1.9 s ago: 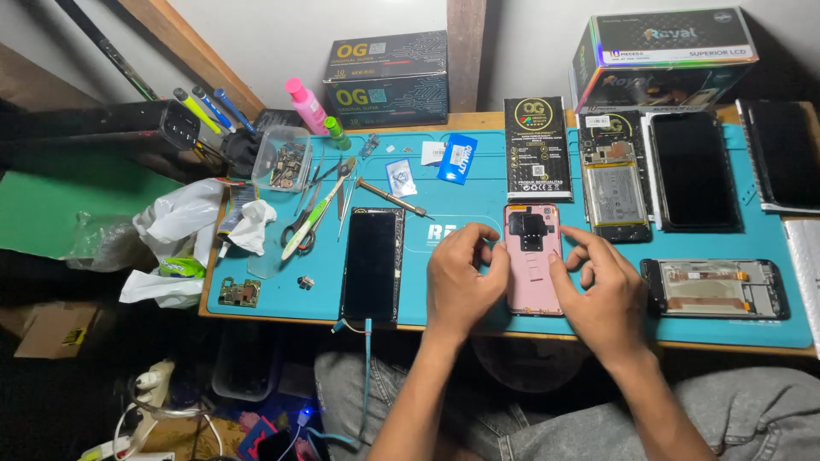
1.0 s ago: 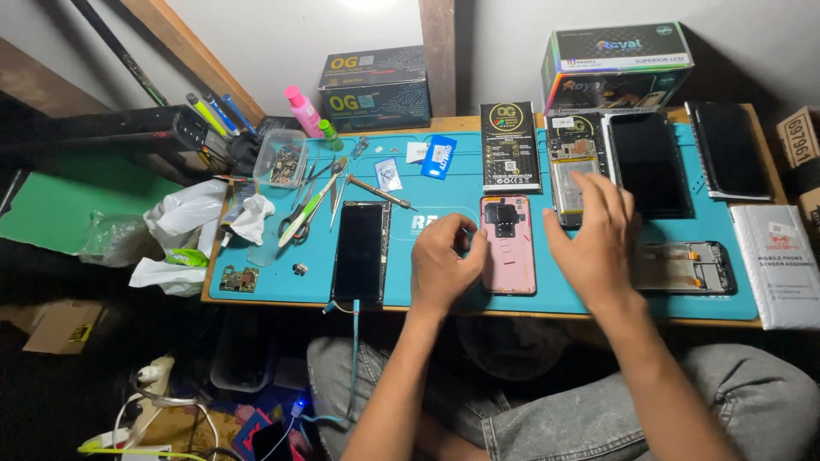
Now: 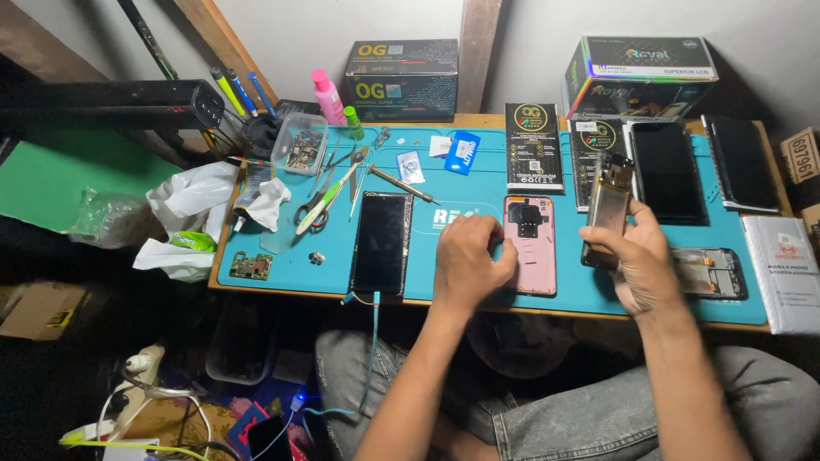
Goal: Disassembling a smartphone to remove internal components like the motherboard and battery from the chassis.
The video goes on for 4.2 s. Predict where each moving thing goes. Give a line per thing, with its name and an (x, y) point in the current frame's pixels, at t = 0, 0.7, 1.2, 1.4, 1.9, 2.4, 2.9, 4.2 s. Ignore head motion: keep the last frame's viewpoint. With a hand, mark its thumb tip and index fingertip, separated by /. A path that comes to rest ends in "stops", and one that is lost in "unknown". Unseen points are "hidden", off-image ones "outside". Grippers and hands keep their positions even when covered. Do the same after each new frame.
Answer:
open smartphone chassis with motherboard: (607, 211) (589, 229) (592, 226) (593, 228) (599, 222) (593, 230) (597, 231) (590, 230)
silver phone battery with yellow edge: (607, 214) (589, 237) (591, 235) (592, 235) (599, 230) (597, 241) (604, 242) (595, 240)
small gold precision screwdriver: (402, 184) (427, 199) (480, 180) (491, 241) (507, 230) (587, 224) (602, 226) (562, 223)
pink phone back cover: (530, 245) (532, 258) (532, 258) (531, 259) (546, 257) (571, 252) stops
left hand: (504, 240)/(495, 241) (424, 203)/(430, 193) (482, 183)/(492, 172) (510, 253)/(488, 255) (509, 247)/(520, 209) (600, 226)/(604, 219) (613, 226)/(619, 221) (571, 228)/(568, 230)
right hand: (589, 239)/(607, 198) (579, 232)/(598, 203) (587, 232)/(600, 205) (590, 231)/(604, 205) (631, 218)/(591, 196) (632, 229)/(594, 218) (631, 230)/(592, 218) (614, 233)/(577, 202)

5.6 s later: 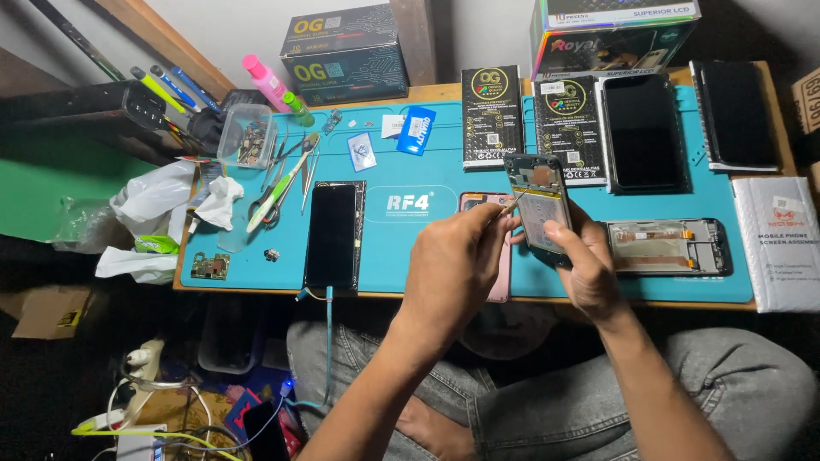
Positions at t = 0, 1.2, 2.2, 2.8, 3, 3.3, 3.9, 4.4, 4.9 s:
small gold precision screwdriver: (505, 211) (484, 214) (493, 211) (495, 210) (494, 207) (497, 209) (490, 211) (480, 210) (469, 229)
left hand: (508, 221)/(507, 215) (466, 238)/(479, 221) (489, 219)/(494, 207) (491, 218)/(492, 216) (489, 225)/(488, 217) (489, 221)/(478, 237) (487, 227)/(481, 221) (477, 247)/(475, 203) (471, 252)/(464, 259)
right hand: (549, 221)/(528, 186) (566, 213)/(543, 187) (561, 215)/(543, 192) (555, 221)/(531, 203) (551, 220)/(527, 203) (548, 221)/(526, 204) (547, 220)/(524, 205) (570, 212)/(548, 193) (566, 212)/(543, 191)

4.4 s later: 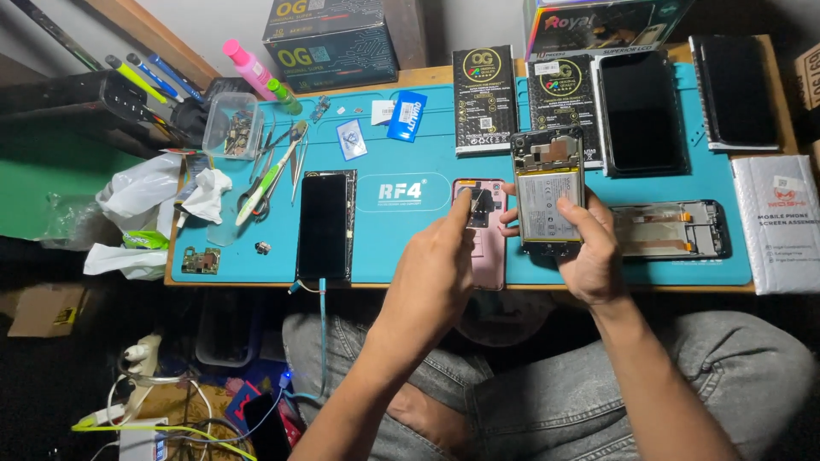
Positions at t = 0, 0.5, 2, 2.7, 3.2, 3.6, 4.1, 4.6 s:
small gold precision screwdriver: (471, 199) (461, 218) (477, 197) (502, 193) (531, 185) (528, 192) (520, 181) (535, 198)
left hand: (468, 237)/(466, 191) (463, 242)/(457, 249) (478, 200)/(476, 202) (492, 211)/(498, 193) (527, 200)/(532, 182) (526, 202)/(533, 182) (538, 194)/(532, 175) (535, 188)/(548, 177)
right hand: (564, 198)/(542, 179) (560, 198)/(536, 177) (559, 193)/(535, 172) (556, 203)/(536, 183) (550, 211)/(540, 191) stops

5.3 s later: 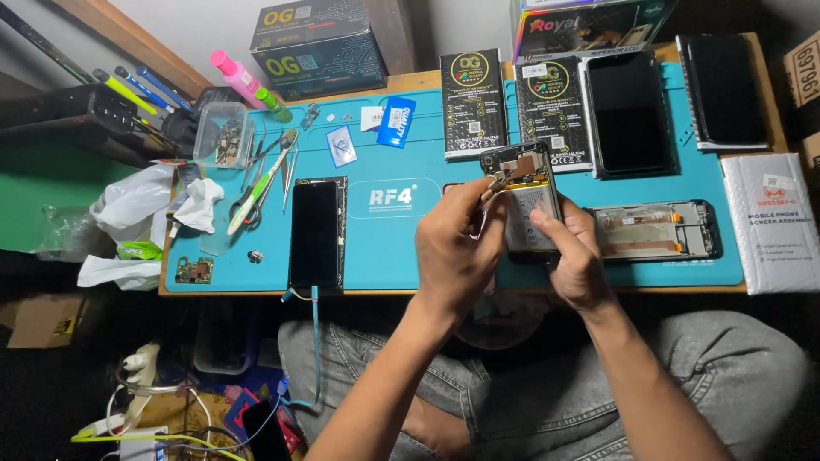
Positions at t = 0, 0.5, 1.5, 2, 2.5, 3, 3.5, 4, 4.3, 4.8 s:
open smartphone chassis with motherboard: (527, 204) (531, 200) (543, 189) (610, 183) (645, 208) (639, 211) (651, 216) (663, 225) (651, 225) (643, 230)
silver phone battery with yellow edge: (529, 218) (536, 215) (542, 202) (592, 196) (618, 215) (617, 216) (625, 220) (634, 226) (626, 225) (618, 231)
small gold precision screwdriver: (491, 191) (507, 196) (490, 203) (513, 231) (538, 232) (540, 225) (548, 217) (551, 222) (549, 225) (539, 225)
left hand: (503, 195)/(504, 183) (517, 200)/(519, 182) (502, 211)/(505, 204) (538, 243)/(547, 215) (572, 244)/(576, 207) (578, 233)/(579, 211) (585, 234)/(586, 220) (584, 236)/(585, 210) (584, 240)/(586, 217) (573, 245)/(573, 216)
right hand: (533, 208)/(519, 187) (565, 191)/(536, 186) (585, 183)/(542, 165) (678, 195)/(604, 130) (707, 248)/(642, 146) (698, 267)/(639, 155) (709, 272)/(652, 160) (722, 286)/(675, 163) (709, 283)/(658, 165) (703, 296)/(650, 170)

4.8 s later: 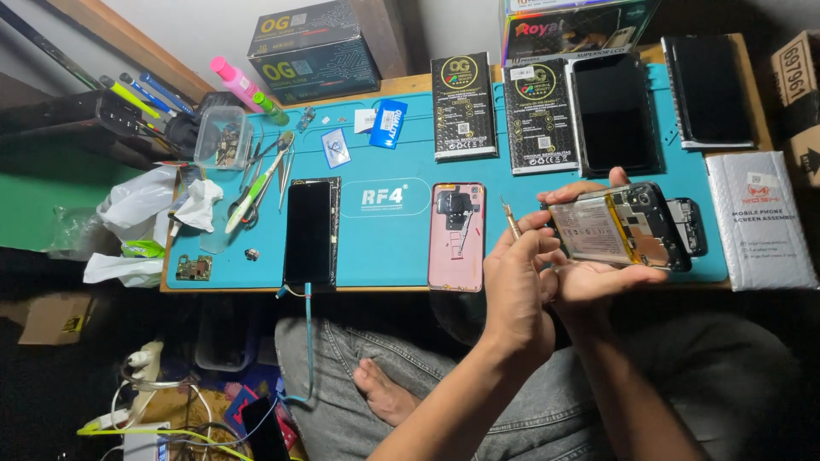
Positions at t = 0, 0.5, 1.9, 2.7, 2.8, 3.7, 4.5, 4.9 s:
open smartphone chassis with motherboard: (610, 228) (625, 218) (511, 221) (522, 219) stops
silver phone battery with yellow edge: (589, 229) (597, 229) (377, 201) stops
small gold precision screwdriver: (512, 224) (515, 231) (462, 219) (516, 223) (516, 223) (512, 224) (507, 229) (489, 195)
left hand: (543, 243)/(546, 215) (552, 233)/(558, 225) (477, 230)/(470, 210) (508, 210)/(523, 203) (509, 210)/(524, 202) (506, 212)/(521, 206) (509, 207)/(514, 200) (513, 206)/(511, 201)
right hand: (665, 292)/(618, 170) (694, 260)/(634, 152) (540, 205)/(512, 195) (557, 211)/(529, 210) (555, 206)/(528, 202) (555, 207)/(524, 208) (548, 204)/(514, 198) (538, 202)/(505, 200)

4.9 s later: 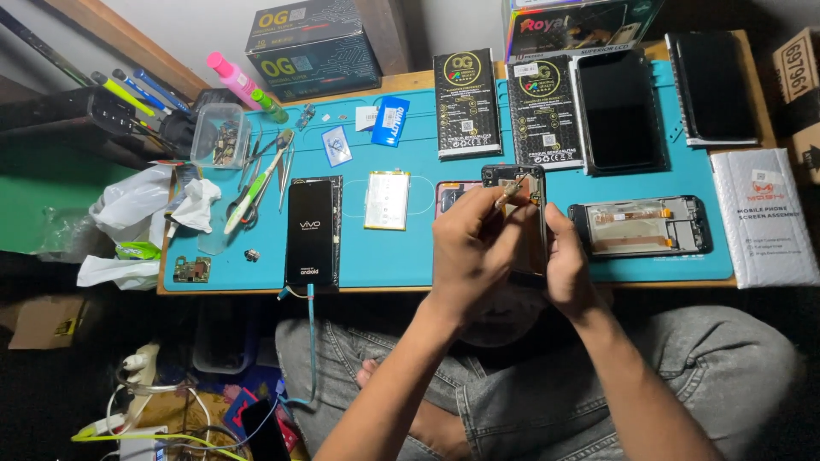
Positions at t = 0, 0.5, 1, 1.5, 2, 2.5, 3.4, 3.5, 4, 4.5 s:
small gold precision screwdriver: (506, 195) (523, 219) (489, 210) (503, 224) (497, 205) (501, 229) (502, 238) (494, 230) (507, 200) (504, 202)
left hand: (531, 206)/(530, 201) (522, 219)/(530, 188) (487, 211)/(497, 197) (494, 211)/(508, 201) (500, 213)/(505, 196) (480, 210)/(505, 204) (493, 225)/(509, 203) (490, 228)/(501, 204) (491, 211)/(497, 205) (492, 213)/(497, 209)
right hand: (552, 201)/(516, 200) (556, 207)/(522, 206) (548, 200)/(530, 194) (530, 196)/(518, 183) (561, 212)/(520, 202) (558, 208)/(514, 194) (548, 199)/(535, 192) (548, 200)/(530, 201) (560, 207)/(536, 208) (552, 211)/(533, 202)

